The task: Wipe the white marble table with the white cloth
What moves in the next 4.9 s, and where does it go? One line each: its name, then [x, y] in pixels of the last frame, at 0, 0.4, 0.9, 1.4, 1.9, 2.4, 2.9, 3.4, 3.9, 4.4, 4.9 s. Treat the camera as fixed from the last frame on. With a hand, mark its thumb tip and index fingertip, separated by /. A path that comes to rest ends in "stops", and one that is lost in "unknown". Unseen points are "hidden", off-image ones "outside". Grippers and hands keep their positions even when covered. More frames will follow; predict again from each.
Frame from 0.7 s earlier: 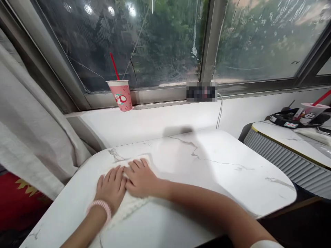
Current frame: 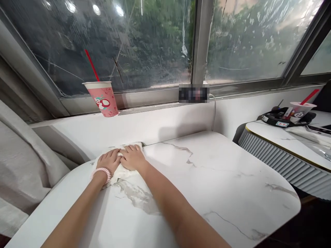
white cloth: [119, 164] [126, 165] [137, 198] outside [151, 188] [151, 157] [152, 158] [173, 218] [190, 205] [171, 151] [175, 152]
left hand: [119, 156]/[120, 151] [126, 158]/[127, 152] [133, 187]/[133, 174] [147, 247]/[143, 214] [149, 180]/[147, 168] [149, 151]/[149, 145] [151, 154]/[151, 147] [171, 203]/[165, 184] [187, 190]/[182, 174] [165, 141]/[167, 139] [173, 143]/[172, 138]
right hand: [121, 157]/[120, 151] [129, 160]/[127, 153] [138, 189]/[133, 177] outside/[141, 225] [153, 180]/[147, 170] [152, 151]/[148, 145] [155, 153]/[151, 147] [176, 204]/[166, 186] [187, 185]/[181, 174] [170, 142]/[167, 138] [175, 143]/[172, 139]

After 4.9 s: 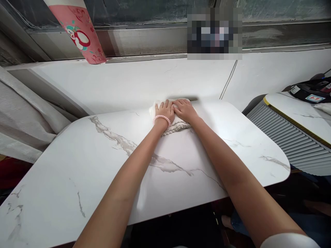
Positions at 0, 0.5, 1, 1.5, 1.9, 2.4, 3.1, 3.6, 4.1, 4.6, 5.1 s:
white cloth: [173, 117] [196, 157] [199, 151] [193, 114] [204, 116] [225, 151] [213, 161] [186, 120] [181, 114] [182, 118] [184, 162]
left hand: [172, 106]/[172, 102] [198, 147]/[192, 133] [206, 142]/[201, 129] [196, 106]/[194, 102] [208, 109]/[203, 103] [233, 141]/[222, 128] [220, 152]/[212, 136] [188, 114]/[186, 107] [183, 106]/[182, 101] [183, 112]/[182, 106] [185, 154]/[182, 137]
right hand: [175, 108]/[172, 103] [198, 148]/[190, 133] [206, 134]/[195, 129] [196, 103]/[191, 103] [207, 106]/[201, 104] [229, 136]/[220, 128] [215, 144]/[206, 134] [187, 110]/[183, 107] [182, 103]/[179, 101] [183, 109]/[179, 106] [184, 146]/[179, 136]

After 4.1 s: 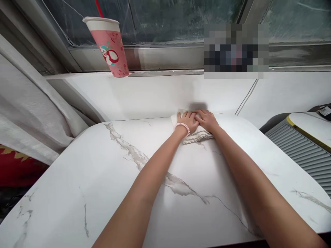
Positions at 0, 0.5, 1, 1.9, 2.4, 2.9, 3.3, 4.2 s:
white cloth: [194, 127] [195, 131] [197, 183] [176, 136] [172, 127] [172, 130] [171, 134] [175, 184]
left hand: [197, 119]/[196, 114] [197, 127]/[196, 119] [200, 175]/[196, 154] [178, 131]/[179, 123] [174, 120]/[175, 114] [174, 124]/[175, 118] [174, 125]/[174, 118] [180, 175]/[179, 154]
right hand: [196, 116]/[193, 114] [197, 123]/[192, 119] [199, 166]/[193, 153] [178, 126]/[175, 123] [175, 117]/[172, 115] [175, 120]/[172, 117] [174, 121]/[172, 118] [180, 166]/[174, 153]

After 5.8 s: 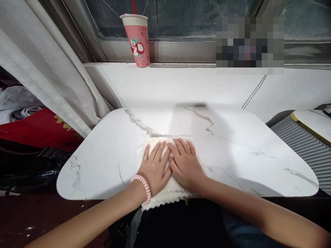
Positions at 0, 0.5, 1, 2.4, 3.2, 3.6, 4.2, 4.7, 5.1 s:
white cloth: [167, 171] [153, 156] [142, 120] [134, 135] [160, 142] [167, 165] [178, 119] [183, 152] [206, 156]
left hand: [170, 162]/[170, 147] [154, 150]/[156, 139] [143, 115]/[145, 109] [135, 128]/[137, 121] [160, 137]/[160, 129] [169, 154]/[169, 142] [178, 113]/[179, 109] [185, 144]/[185, 134] [207, 151]/[205, 139]
right hand: [171, 155]/[168, 144] [156, 144]/[154, 136] [144, 111]/[143, 110] [136, 125]/[136, 122] [162, 133]/[160, 129] [171, 150]/[167, 141] [181, 110]/[176, 108] [187, 140]/[183, 131] [208, 145]/[202, 135]

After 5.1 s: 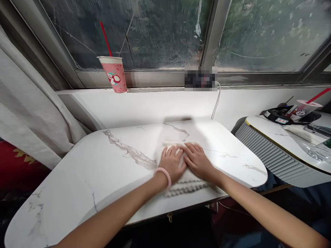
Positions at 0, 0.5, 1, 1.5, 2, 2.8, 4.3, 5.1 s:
white cloth: [184, 167] [171, 133] [183, 138] [210, 177] [203, 151] [193, 129] [172, 140] [169, 134]
left hand: [184, 162]/[182, 151] [171, 129]/[170, 124] [184, 134]/[182, 128] [213, 171]/[205, 156] [206, 144]/[202, 137] [196, 124]/[194, 121] [170, 132]/[171, 128] [167, 126]/[166, 123]
right hand: [184, 157]/[178, 148] [172, 126]/[169, 124] [184, 131]/[180, 128] [209, 165]/[201, 154] [203, 139]/[198, 135] [195, 122]/[192, 120] [171, 129]/[168, 129] [169, 125]/[165, 124]

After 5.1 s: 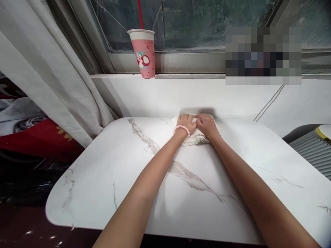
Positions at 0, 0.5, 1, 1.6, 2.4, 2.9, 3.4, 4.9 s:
white cloth: [195, 130] [185, 169] [158, 170] [155, 127] [111, 165] [131, 189] [163, 126] [186, 139]
left hand: [194, 121]/[193, 117] [187, 158]/[185, 145] [159, 159]/[158, 143] [154, 119]/[155, 115] [111, 153]/[116, 143] [131, 170]/[134, 155] [162, 118]/[163, 114] [185, 130]/[185, 125]
right hand: [198, 120]/[193, 118] [191, 158]/[184, 150] [162, 160]/[157, 146] [156, 118]/[154, 115] [111, 156]/[114, 145] [134, 174]/[130, 159] [165, 119]/[162, 115] [189, 132]/[184, 125]

